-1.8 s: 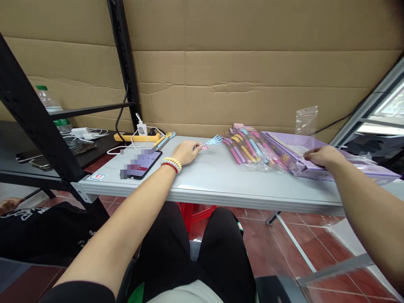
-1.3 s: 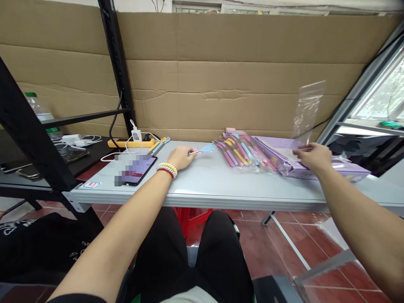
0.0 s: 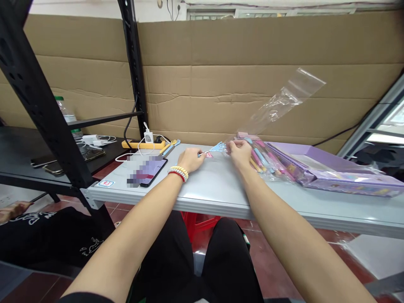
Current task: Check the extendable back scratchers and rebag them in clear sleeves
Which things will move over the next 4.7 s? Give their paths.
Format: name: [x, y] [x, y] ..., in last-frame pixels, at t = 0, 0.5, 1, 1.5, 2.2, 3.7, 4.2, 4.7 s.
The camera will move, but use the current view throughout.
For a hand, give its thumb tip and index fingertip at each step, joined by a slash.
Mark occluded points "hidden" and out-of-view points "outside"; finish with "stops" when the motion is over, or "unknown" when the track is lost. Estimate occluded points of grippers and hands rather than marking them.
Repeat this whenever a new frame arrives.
light blue extendable back scratcher: [206, 151] [206, 152] [206, 150] [205, 150] [207, 148] [213, 145] stops
clear plastic sleeve: [277, 108] [271, 123] [265, 127] [260, 132] [251, 135] [260, 129] [250, 132] [251, 139]
right hand: [229, 143]/[231, 143] [227, 140]/[230, 142] [227, 142]/[230, 143] [230, 143]/[230, 144] [232, 139]/[232, 144] [228, 136]/[229, 141] [222, 138]/[226, 143] [244, 137]/[244, 139]

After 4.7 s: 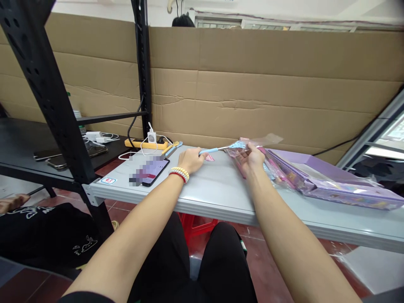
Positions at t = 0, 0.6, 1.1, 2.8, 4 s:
light blue extendable back scratcher: [219, 149] [208, 134] [216, 149] [277, 151] [214, 152]
clear plastic sleeve: [254, 145] [217, 164] [216, 171] stops
left hand: [207, 153]/[202, 157] [199, 141]/[196, 154] [206, 149]/[199, 163] [198, 152]/[198, 153] [208, 154]/[205, 156]
right hand: [247, 143]/[247, 144] [215, 166]/[209, 155] [217, 148]/[218, 151] unknown

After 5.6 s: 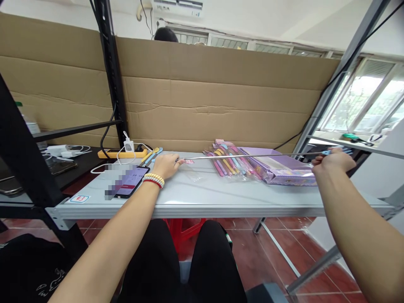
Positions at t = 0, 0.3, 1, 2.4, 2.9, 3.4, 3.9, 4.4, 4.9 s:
light blue extendable back scratcher: [249, 156] [235, 156] [193, 158] [250, 150] [192, 152] [191, 157] [187, 152] stops
clear plastic sleeve: [193, 174] [193, 174] [193, 174] [193, 174] [193, 174] [193, 174] [194, 173] [195, 173] [197, 141]
left hand: [183, 160]/[177, 162] [194, 164]/[187, 165] [192, 161]/[190, 161] [179, 159]/[176, 163] [187, 156]/[183, 160] [189, 162]/[188, 163] [183, 159]/[180, 160] stops

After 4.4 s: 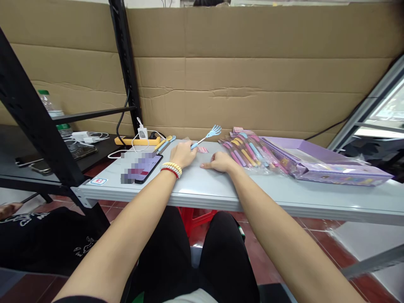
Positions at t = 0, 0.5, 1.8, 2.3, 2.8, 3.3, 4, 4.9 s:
light blue extendable back scratcher: [201, 141] [202, 140] [207, 149] [209, 146] [209, 145] [209, 144] [212, 143] [222, 139]
clear plastic sleeve: [210, 162] [214, 127] [264, 123] [262, 116] [245, 130] [231, 131] [236, 126] [254, 124]
left hand: [196, 148]/[193, 150] [198, 148]/[195, 149] [202, 154]/[200, 151] [202, 150]/[204, 148] [203, 149]/[205, 150] [206, 151]/[206, 150] [205, 154]/[202, 145] [201, 150]/[201, 148]
right hand: [199, 167]/[212, 167] [212, 147]/[214, 148] [246, 132]/[236, 130] [239, 130]/[231, 129] [231, 130]/[225, 133] [217, 134]/[215, 137] [205, 147]/[203, 148] [211, 140]/[212, 140]

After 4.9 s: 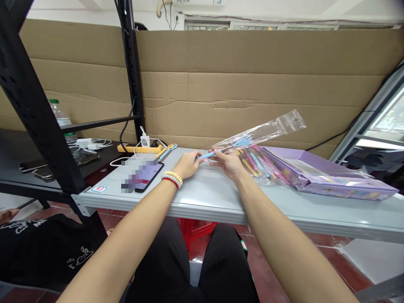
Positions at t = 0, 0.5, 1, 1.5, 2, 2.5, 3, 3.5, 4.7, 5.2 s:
light blue extendable back scratcher: [223, 149] [228, 146] [227, 144] [218, 144] [205, 149] [195, 151] [193, 146] [191, 145] [197, 139] [203, 138]
clear plastic sleeve: [254, 136] [250, 134] [237, 138] [219, 142] [204, 149] [194, 150] [192, 145] [189, 143] [196, 133] [203, 131]
left hand: [202, 159]/[202, 157] [202, 162]/[204, 150] [206, 165]/[207, 161] [208, 166]/[198, 170] [201, 146]/[199, 157] [199, 151]/[196, 156] [198, 151]/[195, 152] [198, 151]/[192, 148] [201, 155]/[198, 145] [209, 164]/[204, 149]
right hand: [212, 149]/[213, 149] [206, 154]/[207, 154] [206, 158]/[208, 160] [204, 165]/[205, 167] [206, 172]/[205, 174] [201, 177]/[200, 173] [197, 174]/[199, 171] [197, 166]/[200, 160] [199, 166]/[200, 166] [203, 161]/[205, 165]

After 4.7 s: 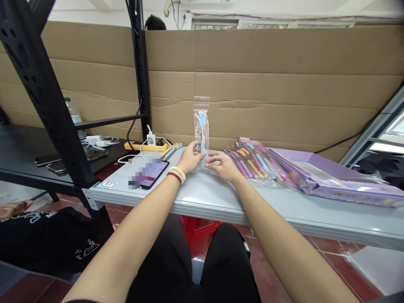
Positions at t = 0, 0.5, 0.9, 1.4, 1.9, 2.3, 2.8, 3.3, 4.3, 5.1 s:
light blue extendable back scratcher: [203, 139] [209, 137] [209, 137] [211, 137] [212, 137] [211, 141] [206, 145] [207, 148] [203, 142] [208, 140]
clear plastic sleeve: [202, 133] [209, 131] [210, 130] [213, 130] [212, 132] [212, 136] [206, 143] [208, 146] [204, 140] [213, 135]
left hand: [207, 154]/[204, 144] [214, 164]/[209, 148] [212, 166]/[211, 156] [214, 166]/[213, 155] [215, 166]/[215, 156] [215, 166]/[212, 161] [207, 167]/[205, 165] [208, 169]/[205, 167] [203, 164]/[202, 161] [197, 160]/[199, 155]
right hand: [205, 166]/[205, 166] [209, 161]/[210, 164] [208, 161]/[211, 162] [207, 163]/[214, 154] [208, 160]/[209, 157] [208, 161]/[210, 160] [221, 154]/[221, 157] [223, 151]/[221, 158] [243, 162]/[239, 160] [233, 165]/[230, 164]

